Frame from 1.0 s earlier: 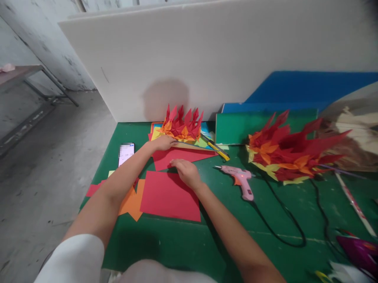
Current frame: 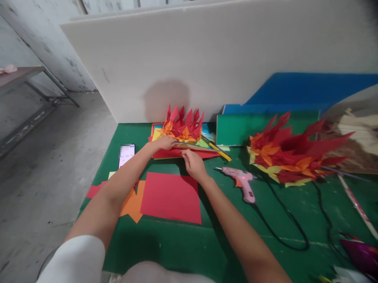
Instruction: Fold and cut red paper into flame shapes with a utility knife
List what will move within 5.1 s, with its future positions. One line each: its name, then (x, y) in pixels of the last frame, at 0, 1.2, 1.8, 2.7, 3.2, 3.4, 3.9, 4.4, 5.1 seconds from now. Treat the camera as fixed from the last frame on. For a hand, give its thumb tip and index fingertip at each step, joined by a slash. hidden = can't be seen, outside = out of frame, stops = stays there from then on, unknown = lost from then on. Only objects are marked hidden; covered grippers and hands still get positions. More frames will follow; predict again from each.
red paper sheet: (177, 154) (169, 210) (179, 201) (193, 203) (193, 201) (187, 191) (182, 193) (185, 193) (189, 188)
left hand: (178, 144)/(177, 146) (173, 186)/(177, 180) (175, 183)/(180, 171) (185, 182)/(174, 164) (183, 186)/(183, 182) (179, 182)/(177, 175) (177, 183)/(170, 166) (179, 185)/(173, 167) (178, 179)/(180, 180)
right hand: (184, 155)/(179, 155) (212, 209)/(208, 212) (205, 190)/(206, 187) (223, 177)/(224, 173) (223, 179)/(223, 171) (220, 181)/(222, 171) (238, 187)/(244, 182) (219, 183)/(220, 179) (196, 184)/(203, 174)

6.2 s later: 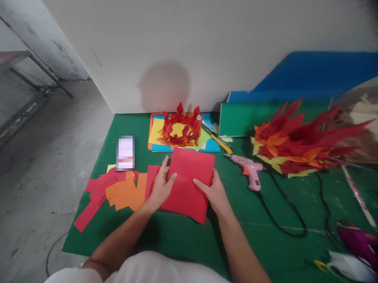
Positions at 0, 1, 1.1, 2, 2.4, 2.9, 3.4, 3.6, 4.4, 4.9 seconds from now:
left hand: (175, 172)/(170, 157) (172, 171)/(178, 167) (173, 171)/(177, 166) (171, 172)/(174, 170) (170, 172)/(173, 170) (170, 173)/(174, 172) (170, 173)/(175, 174) stops
right hand: (194, 177)/(203, 167) (192, 178)/(206, 158) (194, 178)/(210, 157) (189, 182)/(182, 173) (189, 182)/(182, 173) (198, 184)/(195, 175) (205, 170)/(202, 161) (204, 170)/(202, 162) (201, 202)/(208, 204) (204, 155)/(209, 161)

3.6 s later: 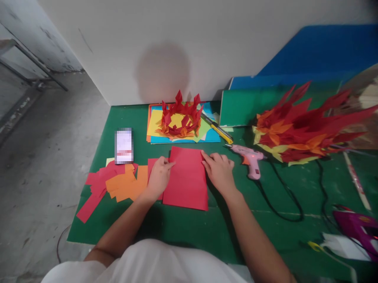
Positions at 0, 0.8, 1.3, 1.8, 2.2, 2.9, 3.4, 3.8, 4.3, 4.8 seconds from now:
red paper sheet: (186, 178) (186, 178) (187, 178) (186, 178) (185, 177) (175, 173) (171, 168) (175, 169) (173, 172) (178, 176)
yellow utility knife: (218, 130) (218, 130) (218, 130) (218, 130) (217, 128) (229, 111) (218, 170) (224, 169) (230, 187) (218, 187)
left hand: (169, 165)/(175, 165) (169, 164)/(175, 167) (169, 164)/(175, 167) (170, 164)/(175, 165) (167, 166)/(172, 164) (155, 173)/(159, 172) (157, 175)/(158, 177) (161, 175)/(159, 177) (160, 172)/(157, 173) (163, 173)/(159, 174)
right hand: (204, 160)/(202, 153) (201, 192)/(208, 194) (204, 146)/(209, 151) (204, 204)/(211, 210) (221, 128)/(219, 124) (232, 111)/(225, 104) (210, 175)/(215, 163) (224, 177)/(220, 164) (233, 195)/(226, 183) (221, 188)/(211, 180)

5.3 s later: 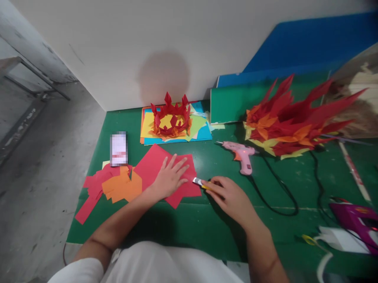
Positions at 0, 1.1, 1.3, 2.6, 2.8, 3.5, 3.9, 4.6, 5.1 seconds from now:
red paper sheet: (165, 175) (159, 177) (160, 177) (159, 177) (159, 177) (160, 179) (169, 185) stops
yellow utility knife: (206, 186) (206, 187) (206, 187) (205, 181) (202, 179) (196, 174) (201, 184) (196, 178) (189, 166)
left hand: (187, 179)/(190, 166) (180, 168)/(167, 155) (180, 169)/(167, 155) (186, 171)/(167, 155) (186, 171)/(167, 155) (186, 173)/(170, 157) (177, 168)/(176, 166) (181, 170)/(170, 154) (182, 170)/(170, 154)
right hand: (209, 189)/(201, 182) (209, 192)/(200, 184) (209, 192)/(200, 183) (210, 185)/(203, 178) (207, 182)/(200, 175) (200, 176)/(192, 170) (206, 188)/(198, 181) (198, 182)/(192, 175) (190, 170)/(186, 164)

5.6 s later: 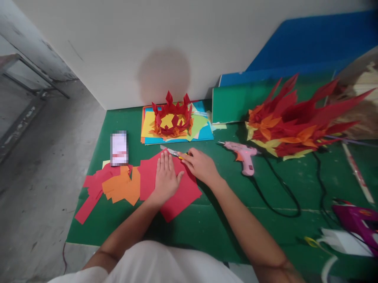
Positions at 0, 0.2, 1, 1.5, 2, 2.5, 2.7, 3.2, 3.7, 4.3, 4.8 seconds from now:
red paper sheet: (169, 185) (171, 186) (168, 186) (172, 188) (176, 189) (178, 182) (181, 174) (188, 173) (189, 176) (184, 175) (181, 174)
yellow utility knife: (181, 156) (192, 157) (213, 162) stops
left hand: (183, 170)/(171, 154) (178, 169)/(175, 156) (163, 161)/(162, 150) (161, 157)/(164, 157) (159, 158)/(165, 157) (176, 170)/(176, 171) (176, 166)/(172, 166) (180, 167)/(172, 162) (177, 170)/(179, 167) (173, 169)/(173, 165) (170, 168)/(171, 164)
right hand: (183, 160)/(179, 154) (195, 161)/(190, 154) (182, 200)/(174, 179) (198, 174)/(182, 168) (194, 180)/(190, 180) (197, 170)/(203, 170) (199, 169)/(201, 156) (192, 171)/(200, 156) (196, 173)/(204, 155) (188, 172)/(200, 154) (185, 171)/(195, 153)

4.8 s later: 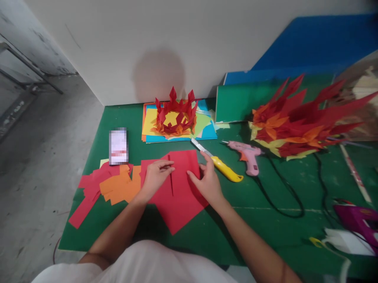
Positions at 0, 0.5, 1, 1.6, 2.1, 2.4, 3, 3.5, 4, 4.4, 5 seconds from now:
left hand: (173, 168)/(174, 164) (169, 167)/(172, 164) (169, 167)/(174, 165) (166, 171)/(175, 165) (168, 170)/(177, 167) (169, 168)/(177, 166) (170, 168)/(177, 166) (174, 171)/(178, 169) (173, 171)/(178, 170) (172, 171)/(178, 169) (183, 175)/(186, 171)
right hand: (189, 171)/(199, 152) (187, 176)/(179, 169) (185, 177)/(180, 168) (187, 175)/(180, 168) (192, 163)/(187, 155) (193, 166)/(189, 156) (181, 183)/(174, 174) (180, 182)/(175, 174) (180, 183)/(175, 175) (180, 183)/(175, 173) (186, 185)/(187, 175)

